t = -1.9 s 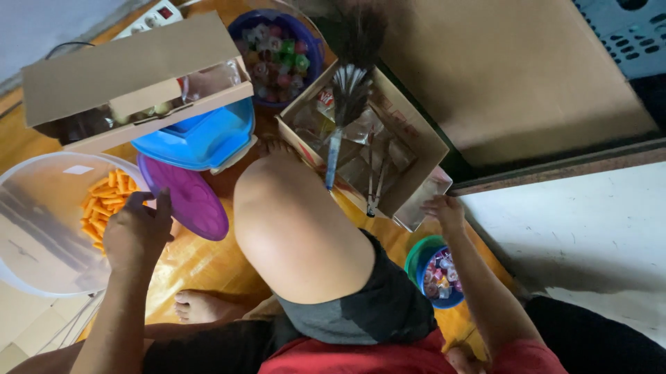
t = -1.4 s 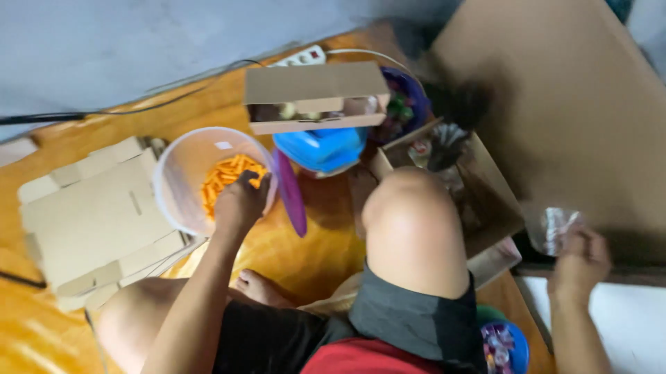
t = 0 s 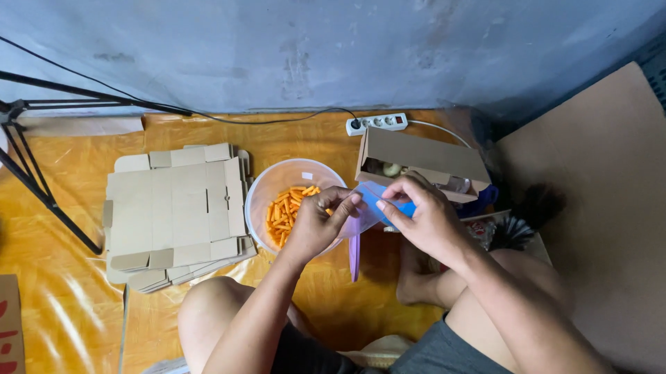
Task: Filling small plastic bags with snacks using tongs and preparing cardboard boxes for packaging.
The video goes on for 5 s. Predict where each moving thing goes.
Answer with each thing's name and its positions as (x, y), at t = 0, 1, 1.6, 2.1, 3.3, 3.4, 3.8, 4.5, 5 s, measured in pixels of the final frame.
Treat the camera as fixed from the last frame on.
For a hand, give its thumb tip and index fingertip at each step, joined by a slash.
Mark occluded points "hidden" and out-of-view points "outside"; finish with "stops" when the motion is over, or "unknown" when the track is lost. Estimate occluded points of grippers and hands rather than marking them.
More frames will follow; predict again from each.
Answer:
small clear plastic bag: (368, 206) (363, 218) (358, 201) (312, 190) (288, 176) (288, 172) (279, 170) (300, 178) (280, 173)
metal tongs: hidden hidden hidden hidden hidden (554, 221) (339, 199) (338, 191) (351, 220)
left hand: (360, 196)/(363, 200) (356, 201)/(360, 211) (354, 203)/(355, 182) (298, 181)/(302, 181) (274, 168)/(274, 161) (275, 167)/(278, 158) (264, 164)/(265, 152) (297, 177)/(296, 172) (261, 166)/(262, 165)
right hand: (383, 204)/(387, 195) (379, 200)/(369, 192) (363, 204)/(361, 194) (459, 180)/(465, 156) unknown

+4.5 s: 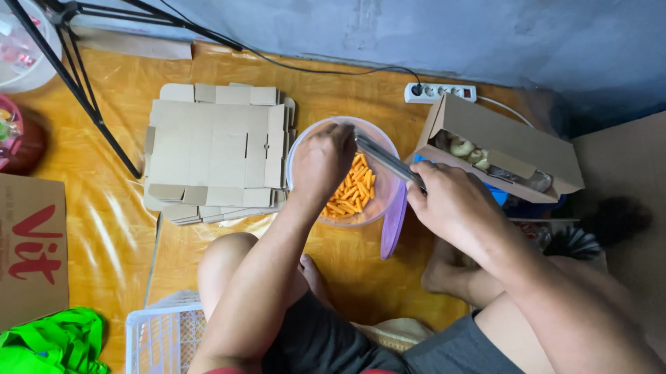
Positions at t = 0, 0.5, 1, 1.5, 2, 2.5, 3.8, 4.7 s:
small clear plastic bag: (354, 140) (333, 131) (349, 139) (350, 139) (349, 139) (346, 138) (339, 141) (340, 153)
metal tongs: (391, 162) (395, 194) (366, 207) (361, 183) (362, 184) (367, 184) (371, 183) (419, 168)
left hand: (351, 139)/(351, 132) (313, 119)/(315, 118) (336, 132)/(335, 131) (337, 131)/(336, 129) (334, 128)/(333, 127) (331, 128)/(330, 126) (326, 131)/(324, 128) (323, 137)/(327, 141)
right hand: (413, 182)/(412, 176) (417, 219)/(426, 203) (383, 219)/(384, 210) (383, 198)/(382, 197) (383, 194)/(381, 193) (380, 197)/(390, 193) (386, 195)/(394, 191) (463, 199)/(461, 180)

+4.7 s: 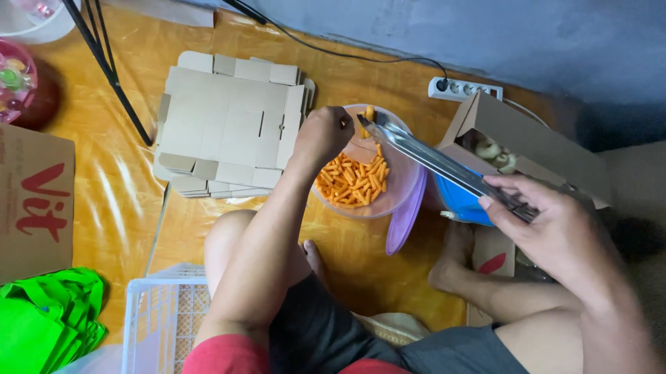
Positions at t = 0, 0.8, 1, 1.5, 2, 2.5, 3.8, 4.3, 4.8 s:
small clear plastic bag: (360, 141) (352, 125) (352, 120) (360, 140) (355, 144) (354, 132) (353, 133) (355, 143) (354, 143)
metal tongs: (445, 166) (459, 160) (450, 171) (400, 175) (390, 172) (389, 169) (412, 163) (435, 161) (435, 169)
left hand: (345, 123)/(347, 128) (332, 113)/(335, 117) (334, 111)/(336, 115) (342, 122)/(343, 126) (341, 126)/(340, 129) (337, 117)/(336, 120) (335, 118)/(331, 116) (335, 118)/(335, 120) (339, 122)/(337, 122)
right hand: (489, 203)/(488, 183) (488, 195)/(494, 174) (469, 196)/(478, 177) (410, 181)/(421, 185) (397, 178)/(409, 178) (395, 176)/(410, 170) (433, 171)/(439, 165) (474, 187)/(472, 171) (468, 193)/(468, 178)

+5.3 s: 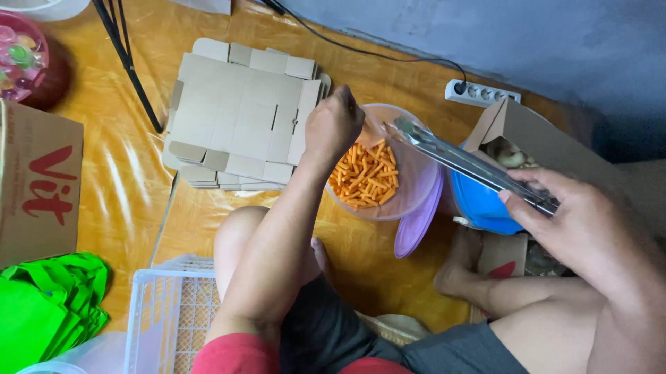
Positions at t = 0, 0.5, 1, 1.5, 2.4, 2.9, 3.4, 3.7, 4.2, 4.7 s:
metal tongs: (468, 164) (412, 175) (388, 167) (392, 165) (464, 152) (472, 173) (473, 168) (406, 169) (386, 165) (413, 163)
right hand: (508, 198)/(515, 179) (424, 193)/(437, 182) (410, 186)/(407, 179) (416, 181)/(412, 178) (494, 180)/(494, 164) (510, 208)/(508, 189) (499, 197)/(509, 174) (422, 188)/(430, 179) (395, 176)/(402, 173) (432, 177)/(437, 168)

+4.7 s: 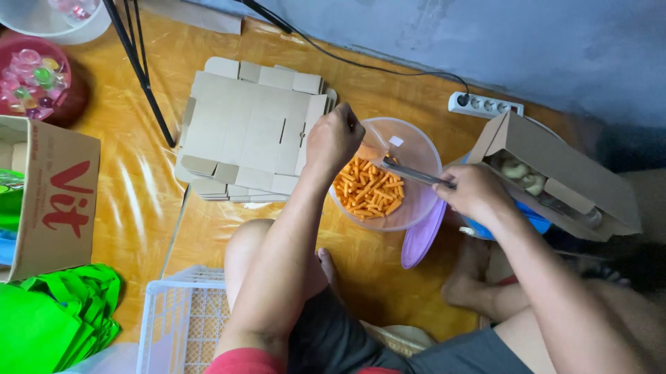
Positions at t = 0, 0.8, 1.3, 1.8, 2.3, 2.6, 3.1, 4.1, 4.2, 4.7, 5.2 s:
metal tongs: (416, 175) (470, 184) (486, 174) (490, 162) (412, 184) (392, 180) (390, 179) (448, 166) (470, 166) (474, 171) (489, 146)
right hand: (436, 188)/(440, 179) (507, 214)/(503, 197) (521, 208)/(523, 186) (524, 199)/(529, 179) (437, 197)/(434, 195) (419, 191)/(413, 192) (416, 190)/(410, 189) (472, 188)/(473, 173) (499, 190)/(499, 172) (511, 206)/(510, 183) (529, 189)/(533, 159)

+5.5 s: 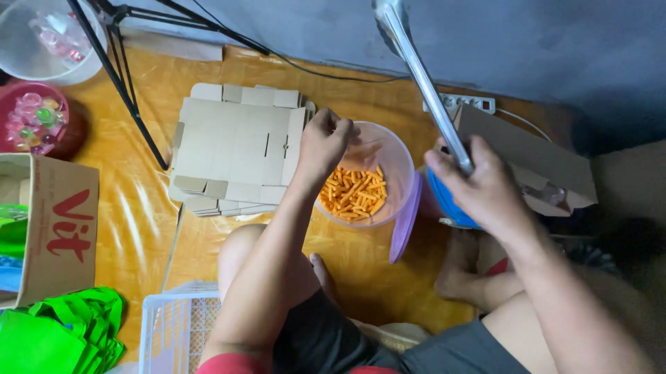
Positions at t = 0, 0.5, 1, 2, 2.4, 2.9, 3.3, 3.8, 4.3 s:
small clear plastic bag: (361, 149) (422, 172) (483, 157) (349, 131) (362, 145) (355, 144) (356, 145) (355, 146) (345, 151)
metal tongs: (427, 88) (486, 55) (584, 61) (395, 189) (380, 186) (379, 184) (380, 184) (372, 183) (434, 167)
left hand: (350, 123)/(346, 133) (407, 126)/(405, 144) (450, 127)/(442, 139) (334, 115)/(335, 112) (350, 127)/(350, 126) (342, 129)/(341, 128) (342, 131)/(341, 130) (340, 131)/(339, 131) (330, 133)/(334, 137)
right hand: (428, 156)/(442, 154) (457, 138)/(471, 137) (525, 132)/(540, 132) (406, 206)/(422, 194) (388, 203)/(400, 196) (393, 196)/(403, 193) (392, 197)/(400, 189) (387, 194)/(391, 187) (460, 183)/(464, 176)

